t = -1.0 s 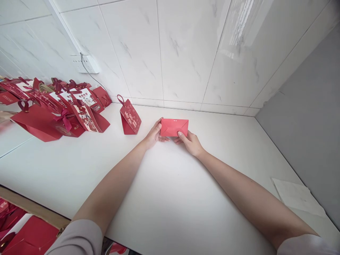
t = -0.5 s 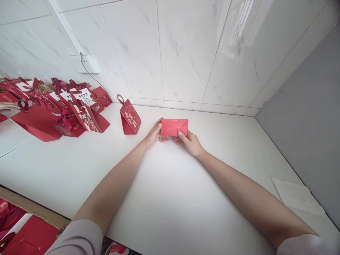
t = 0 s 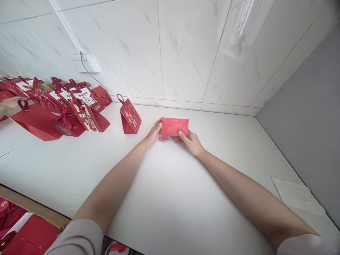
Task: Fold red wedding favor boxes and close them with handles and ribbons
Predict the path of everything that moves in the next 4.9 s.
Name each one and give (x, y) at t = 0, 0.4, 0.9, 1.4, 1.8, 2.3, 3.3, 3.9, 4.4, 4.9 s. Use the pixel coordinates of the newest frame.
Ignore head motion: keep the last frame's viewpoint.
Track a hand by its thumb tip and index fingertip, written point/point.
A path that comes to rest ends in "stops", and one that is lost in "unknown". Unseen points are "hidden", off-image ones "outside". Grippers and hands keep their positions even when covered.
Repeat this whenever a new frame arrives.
red favor box with cartoon couple and gold strap: (175, 127) (169, 124) (176, 135) (183, 143) (183, 141) (183, 141) (187, 137) (184, 140) stops
left hand: (160, 122)/(164, 118) (153, 118)/(160, 113) (169, 128)/(171, 125) (174, 133)/(178, 134) (172, 129)/(180, 133) (173, 129)/(181, 133) (182, 129)/(182, 125) (174, 124)/(172, 114) (169, 126)/(173, 123) (170, 127)/(172, 126)
right hand: (179, 131)/(177, 132) (177, 137)/(177, 124) (190, 125)/(193, 114) (194, 132)/(190, 130) (204, 130)/(200, 131) (202, 131)/(206, 134) (200, 124)/(191, 117) (197, 126)/(183, 122) (201, 130)/(187, 127) (203, 131)/(189, 130)

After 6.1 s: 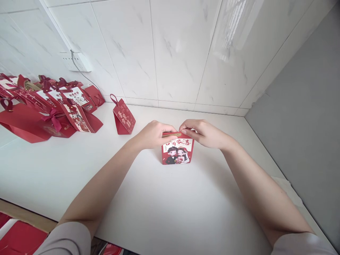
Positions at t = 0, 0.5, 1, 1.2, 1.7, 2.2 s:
red favor box with cartoon couple and gold strap: (177, 149) (168, 144) (167, 143) (166, 138) (136, 156) (134, 158)
left hand: (176, 137)/(176, 140) (156, 138)/(157, 135) (152, 132)/(153, 136) (148, 122)/(155, 120) (149, 129)/(143, 122) (118, 160)/(105, 140)
right hand: (184, 131)/(183, 137) (171, 149)/(163, 138) (169, 148)/(163, 137) (169, 146)/(167, 132) (171, 139)/(168, 134) (161, 156)/(159, 143)

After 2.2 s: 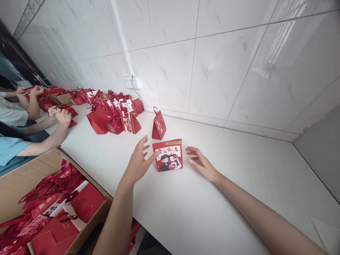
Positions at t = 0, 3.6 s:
red favor box with cartoon couple and gold strap: (168, 156) (162, 176)
left hand: (158, 154)/(150, 138) (125, 166)/(129, 150)
right hand: (190, 160)/(188, 149) (172, 183)/(174, 170)

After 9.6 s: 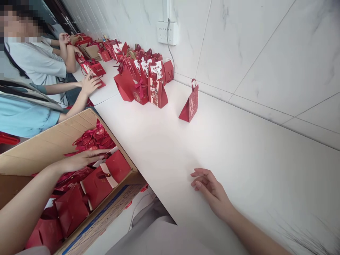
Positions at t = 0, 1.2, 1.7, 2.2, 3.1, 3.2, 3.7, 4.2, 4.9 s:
red square favor box with ribbon bow and cord handles: (141, 93) (141, 93) (141, 93) (141, 93) (141, 93) (141, 93) (138, 88) (174, 80) (236, 163)
right hand: (199, 181)/(195, 172) (198, 181)/(193, 173) (197, 182)/(193, 173) (195, 179)/(191, 172) (206, 167)/(201, 160) (206, 167)/(202, 160) (202, 166)/(198, 161) (208, 163)/(204, 157) (268, 141)/(257, 132)

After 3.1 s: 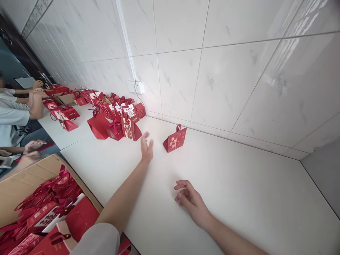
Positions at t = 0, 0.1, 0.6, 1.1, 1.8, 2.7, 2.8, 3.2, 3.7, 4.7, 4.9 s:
red square favor box with ribbon bow and cord handles: (116, 130) (116, 130) (115, 129) (139, 123) (195, 179) (197, 180) (198, 180) (198, 184) (195, 183) stops
left hand: (151, 138)/(146, 131) (131, 131)/(124, 128) (121, 129)/(107, 124) (149, 133)/(143, 118) (192, 176)/(192, 157) (190, 170)/(184, 179) (189, 168)/(183, 178) (190, 171)/(184, 178) (190, 174)/(182, 180) (184, 171)/(179, 174) (187, 172)/(181, 173)
right hand: (180, 192)/(177, 186) (180, 192)/(177, 186) (177, 192)/(174, 187) (182, 188)/(179, 182) (207, 156)/(202, 151) (204, 176)/(203, 180) (205, 179)/(205, 182) (207, 178)/(210, 183) (205, 179)/(210, 187) (202, 182)/(204, 190) (204, 180)/(205, 187)

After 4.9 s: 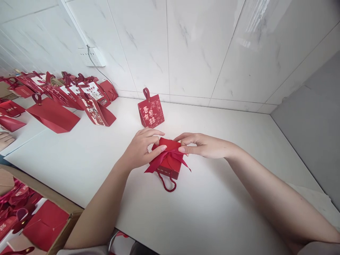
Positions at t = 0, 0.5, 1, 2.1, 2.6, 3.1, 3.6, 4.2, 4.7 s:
red square favor box with ribbon bow and cord handles: (168, 158) (172, 156) (165, 132) (172, 133) (172, 130) (172, 131) (170, 137) stops
left hand: (164, 147)/(157, 151) (160, 173)/(174, 147) (151, 129)/(164, 130) (156, 129)/(177, 141) (159, 136)/(169, 134) (157, 129)/(164, 127) (167, 147)/(158, 122) (161, 144)/(158, 121) unknown
right hand: (180, 150)/(184, 158) (181, 129)/(182, 132) (175, 139)/(174, 125) (173, 145)/(182, 123) (172, 146)/(183, 121) (179, 139)/(186, 119) (173, 146)/(187, 119) (175, 144)/(184, 120) (170, 149)/(183, 121)

